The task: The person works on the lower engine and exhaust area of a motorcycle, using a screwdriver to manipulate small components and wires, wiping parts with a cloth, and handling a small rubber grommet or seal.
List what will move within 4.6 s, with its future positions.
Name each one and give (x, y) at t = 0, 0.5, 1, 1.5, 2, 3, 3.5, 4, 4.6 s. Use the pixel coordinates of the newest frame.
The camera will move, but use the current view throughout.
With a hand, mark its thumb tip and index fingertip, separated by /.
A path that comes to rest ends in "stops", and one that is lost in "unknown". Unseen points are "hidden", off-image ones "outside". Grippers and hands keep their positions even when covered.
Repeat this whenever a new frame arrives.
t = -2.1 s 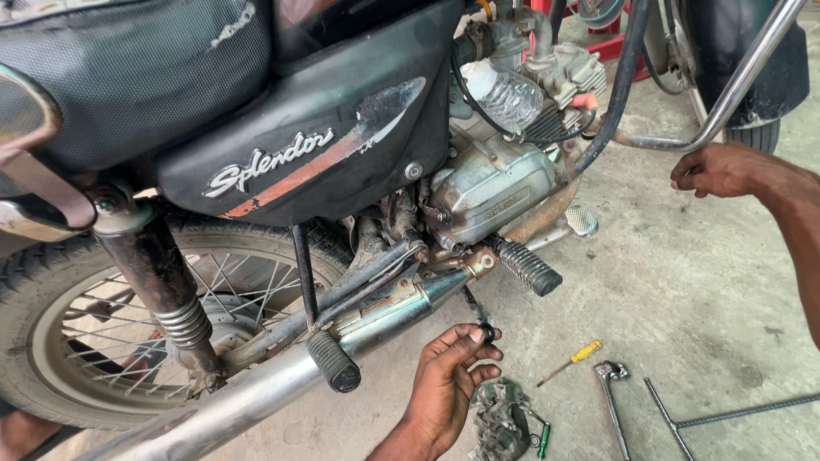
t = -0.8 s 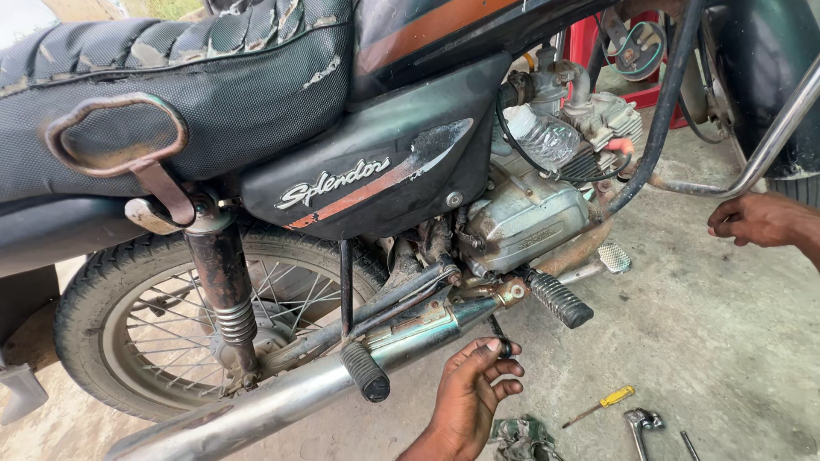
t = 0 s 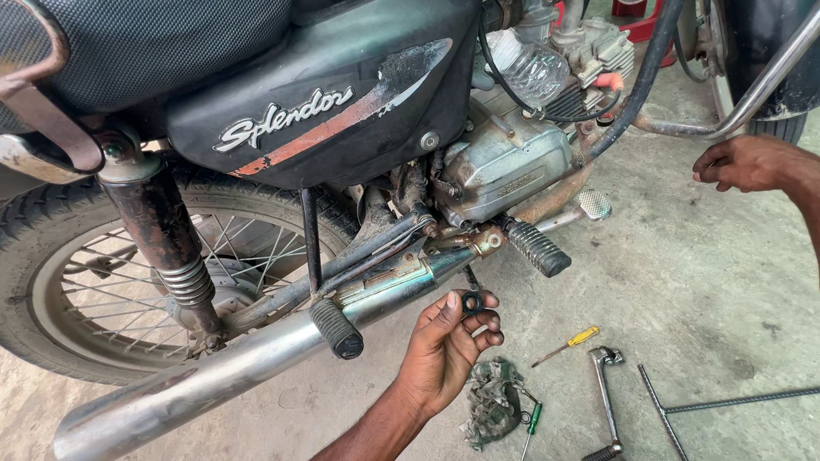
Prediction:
small black rubber seal ring: (471, 302) (472, 308) (473, 310) (477, 310) (478, 307) (478, 307) (501, 311) (498, 310) (488, 335)
left hand: (451, 292)/(481, 304) (448, 298)/(481, 309) (448, 294)/(484, 311) (451, 295)/(486, 312) (453, 294)/(484, 310) (454, 285)/(484, 294) (494, 310)/(504, 298) (490, 325)/(497, 302) (487, 335)/(485, 328)
right hand: (699, 175)/(704, 173) (703, 173)/(708, 171) (704, 171)/(709, 169) (706, 169)/(712, 167) (702, 170)/(709, 166) (705, 171)/(709, 167) (708, 177)/(705, 170) (701, 184)/(700, 177) (705, 204)/(707, 201)

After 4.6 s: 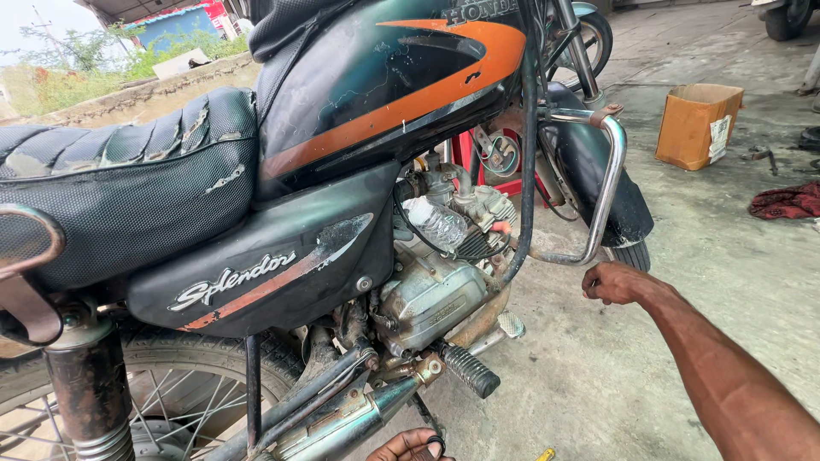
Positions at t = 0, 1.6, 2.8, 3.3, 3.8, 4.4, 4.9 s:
small black rubber seal ring: (437, 444) hidden hidden hidden (426, 438) (424, 366) (410, 385)
right hand: (586, 294)/(589, 291) (587, 296)/(589, 291) (592, 291)/(594, 288) (590, 293)/(590, 287) (594, 287)/(596, 282) (583, 285)/(584, 280) (585, 281)/(586, 275)

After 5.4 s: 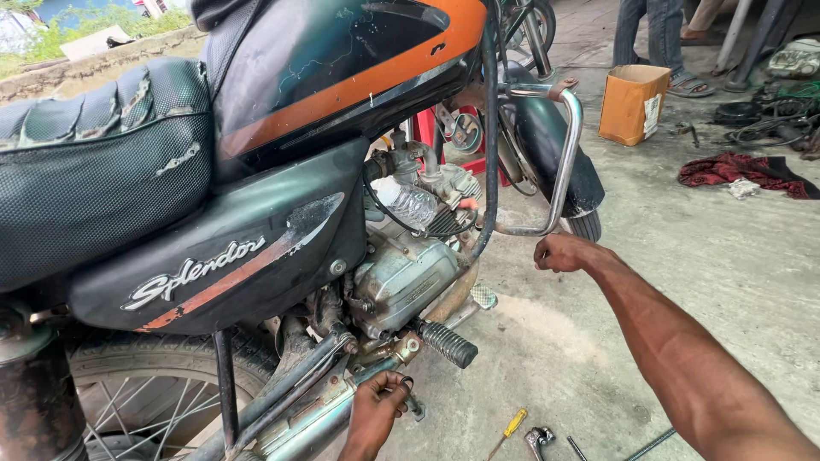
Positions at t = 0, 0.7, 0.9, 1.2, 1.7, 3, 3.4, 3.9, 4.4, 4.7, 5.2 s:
small black rubber seal ring: (407, 383) (393, 378) (390, 377) (396, 374) (415, 361) (392, 344) (392, 355) (400, 363) (408, 371) (414, 375) (387, 459)
plastic oil bottle with green cap: hidden hidden hidden hidden hidden hidden hidden outside (818, 332) (635, 324) (398, 451)
right hand: (537, 266)/(538, 261) (552, 273)/(552, 268) (551, 276)/(552, 271) (547, 274)/(549, 268) (566, 262)/(567, 251) unknown

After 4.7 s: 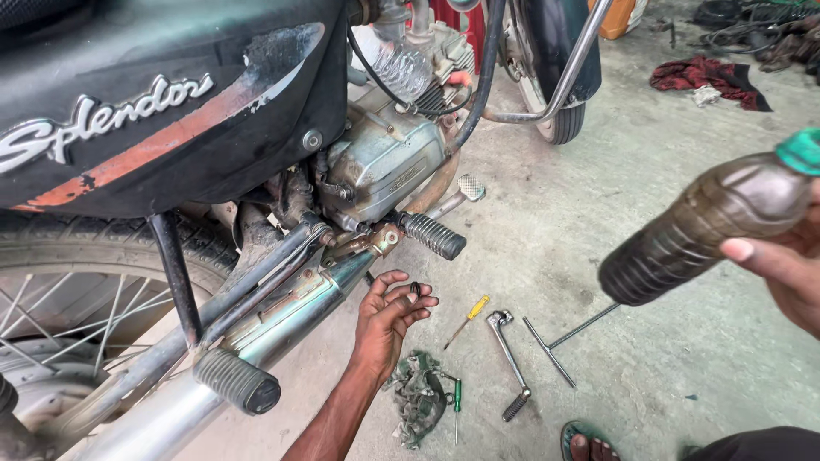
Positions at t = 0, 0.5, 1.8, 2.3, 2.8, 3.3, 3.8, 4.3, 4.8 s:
small black rubber seal ring: (415, 289) (379, 374) hidden hidden hidden hidden (353, 384) (362, 312) (370, 306)
plastic oil bottle with green cap: (705, 224) (407, 366) (318, 400) (307, 401) (296, 408) (290, 437) stops
left hand: (411, 303)/(408, 285) (413, 384)/(394, 357) (314, 405)/(333, 396) (325, 398)/(308, 398) (310, 423)/(301, 411) outside (352, 392)/(349, 372) (370, 324)/(358, 307) (373, 320)/(339, 300)
right hand: (714, 248)/(727, 193) (414, 363)/(408, 335) (350, 332)/(335, 327) (346, 332)/(333, 329) (344, 323)/(328, 321) (351, 323)/(332, 320) (382, 302)/(361, 298) (422, 306)/(380, 292) (402, 345)/(365, 291)

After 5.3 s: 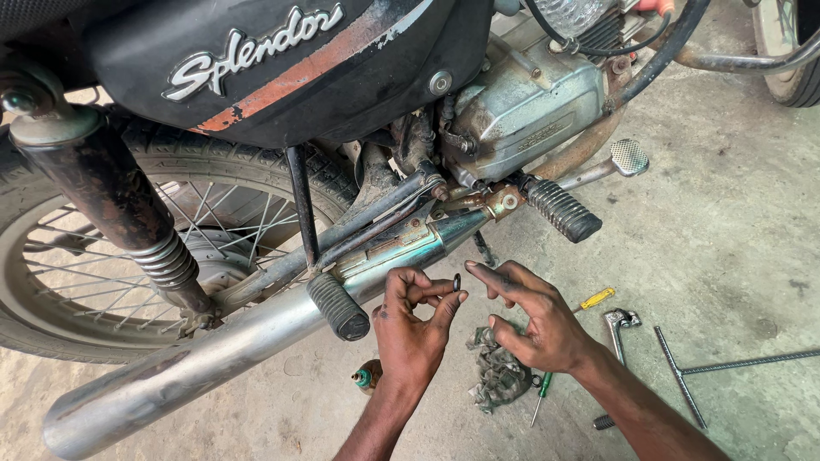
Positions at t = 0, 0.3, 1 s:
left hand: (457, 293)/(427, 283) (458, 297)/(428, 292) (462, 299)/(433, 301)
right hand: (492, 321)/(469, 264) (491, 319)/(460, 275) (478, 293)/(466, 283)

